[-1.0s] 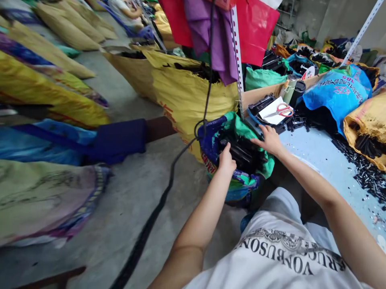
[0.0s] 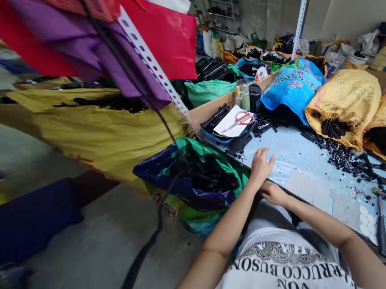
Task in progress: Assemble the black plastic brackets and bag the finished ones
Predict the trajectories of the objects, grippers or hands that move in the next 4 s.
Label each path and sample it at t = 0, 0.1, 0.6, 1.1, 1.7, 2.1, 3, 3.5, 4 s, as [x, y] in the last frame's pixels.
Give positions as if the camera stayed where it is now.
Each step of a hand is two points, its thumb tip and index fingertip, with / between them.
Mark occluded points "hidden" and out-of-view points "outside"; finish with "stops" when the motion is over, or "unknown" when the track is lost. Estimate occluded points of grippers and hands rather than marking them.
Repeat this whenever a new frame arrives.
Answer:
yellow woven sack with frayed mouth: [344, 104] [344, 104] [344, 104] [344, 104] [344, 104] [344, 104] [340, 99] [339, 98] [338, 97]
left hand: [274, 155]/[271, 148] [279, 144]/[273, 136] [262, 105]/[254, 100] [270, 99]/[267, 101] [301, 131]/[295, 123] [311, 180]/[315, 175] [284, 171]/[283, 165] stops
right hand: [261, 194]/[255, 195] [279, 194]/[273, 193] [335, 209]/[337, 199] [332, 210]/[334, 199] [334, 210]/[332, 204] [331, 187]/[332, 181] [354, 122]/[354, 122] unknown

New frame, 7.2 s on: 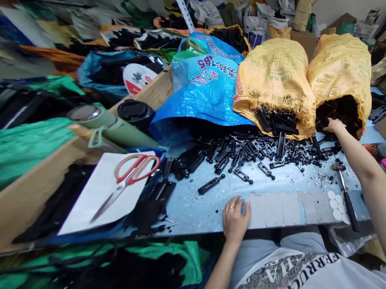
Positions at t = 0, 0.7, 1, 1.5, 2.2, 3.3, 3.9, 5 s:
black slotted plastic link: [211, 184] [217, 181] [223, 182] [271, 195] [289, 202] hidden [267, 203] [267, 205]
black plastic channel bracket: hidden [281, 126] [264, 189] [293, 191] [297, 196] [295, 204] [288, 197] [291, 202]
left hand: [247, 203]/[244, 200] [223, 196]/[219, 185] [225, 185]/[219, 183] [273, 198]/[273, 192] [287, 211]/[288, 195] [285, 205]/[295, 199] [291, 203]/[295, 194] [302, 214]/[296, 200]
right hand: [323, 128]/[330, 120] [284, 134]/[283, 125] [270, 195]/[266, 185] [292, 191]/[286, 177] [294, 208]/[287, 189] [320, 143]/[325, 136] [307, 219]/[310, 211] [308, 212]/[311, 205]

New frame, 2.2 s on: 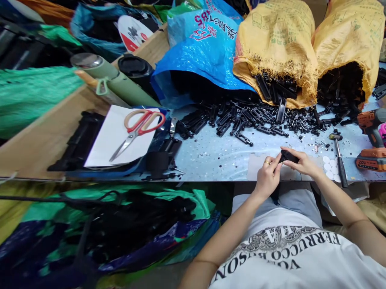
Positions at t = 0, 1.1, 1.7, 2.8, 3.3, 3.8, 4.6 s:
black slotted plastic link: [281, 159] hidden [262, 163] [261, 163] [274, 170] stops
black plastic channel bracket: [289, 157] [288, 167] [282, 161] [284, 165] [289, 160] [282, 159] [284, 160]
black plastic arm: hidden hidden [292, 174] [294, 169] [308, 168] [301, 168] [297, 167]
left hand: [279, 165]/[281, 153] [278, 165]/[288, 162] [284, 164]/[288, 158] [293, 173]/[288, 162] [301, 142]/[306, 138] [267, 147]/[266, 147] [271, 151]/[269, 146]
right hand: [285, 164]/[280, 148] [317, 114]/[323, 108] [298, 177]/[301, 172] [299, 171]/[303, 167] [321, 147]/[322, 144] [302, 159]/[299, 160] [297, 161]/[297, 160]

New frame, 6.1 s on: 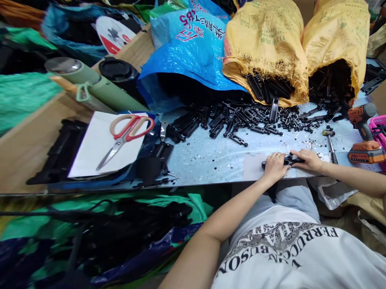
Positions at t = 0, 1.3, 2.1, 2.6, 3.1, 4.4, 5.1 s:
black plastic channel bracket: [288, 160] [273, 162] [282, 165] [291, 187] [285, 155] [266, 133] [266, 133]
black plastic arm: [299, 161] [308, 163] [298, 163] [310, 192] hidden hidden hidden
left hand: [289, 167]/[285, 157] [276, 169]/[273, 167] [281, 157]/[279, 164] [283, 174]/[285, 185] [282, 170]/[284, 150] [253, 163]/[257, 157] [240, 157]/[247, 145]
right hand: [295, 166]/[290, 153] [280, 171]/[274, 160] [299, 168]/[307, 162] [317, 189]/[309, 188] [281, 141]/[278, 132] [252, 150]/[254, 148] [253, 137]/[256, 140]

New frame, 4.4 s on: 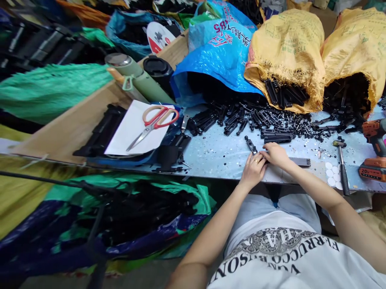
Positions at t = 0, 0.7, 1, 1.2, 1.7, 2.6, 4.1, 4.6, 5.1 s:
black slotted plastic link: hidden [273, 161] [273, 161] [273, 161] [273, 161] [278, 153] [278, 179] [265, 163] [264, 162]
black plastic channel bracket: [300, 162] [300, 162] [300, 162] [300, 162] [300, 162] [291, 162] [288, 163] [285, 163] [285, 162]
black plastic arm: hidden hidden hidden hidden hidden hidden [325, 122] [325, 128] [295, 176]
left hand: [262, 164]/[266, 158] [250, 156]/[257, 146] [252, 155]/[257, 144] [253, 155]/[259, 144] [265, 164]/[268, 156] [280, 157]/[282, 149] [281, 164]/[287, 159] [286, 168]/[289, 159] [288, 165]/[290, 162]
right hand: [262, 152]/[265, 150] [266, 139]/[268, 142] outside unknown

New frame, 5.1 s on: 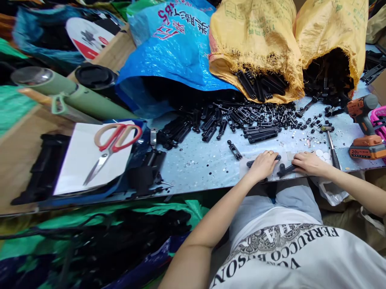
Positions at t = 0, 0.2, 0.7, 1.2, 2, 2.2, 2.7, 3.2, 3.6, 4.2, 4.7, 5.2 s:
black slotted plastic link: [251, 164] [251, 164] [248, 167] [247, 167] [267, 170] stops
black plastic arm: [286, 170] [288, 167] [284, 169] [281, 167] [300, 161] [300, 161] [294, 162] [292, 161] stops
left hand: [277, 161]/[279, 157] [282, 167]/[279, 157] [283, 176]/[278, 159] [281, 171]/[274, 160] [290, 127]/[291, 127] [289, 129]/[290, 129] [263, 143]/[262, 144] [248, 166]/[247, 163] [264, 122]/[264, 121] [258, 115]/[260, 113] [269, 125]/[268, 122] [263, 121]/[265, 121]
right hand: [293, 171]/[294, 165] [291, 169]/[293, 164] [290, 171]/[293, 167] [288, 166]/[291, 164] [305, 145]/[304, 141] [312, 131]/[310, 130] [292, 150]/[295, 152] [287, 154]/[296, 154] stops

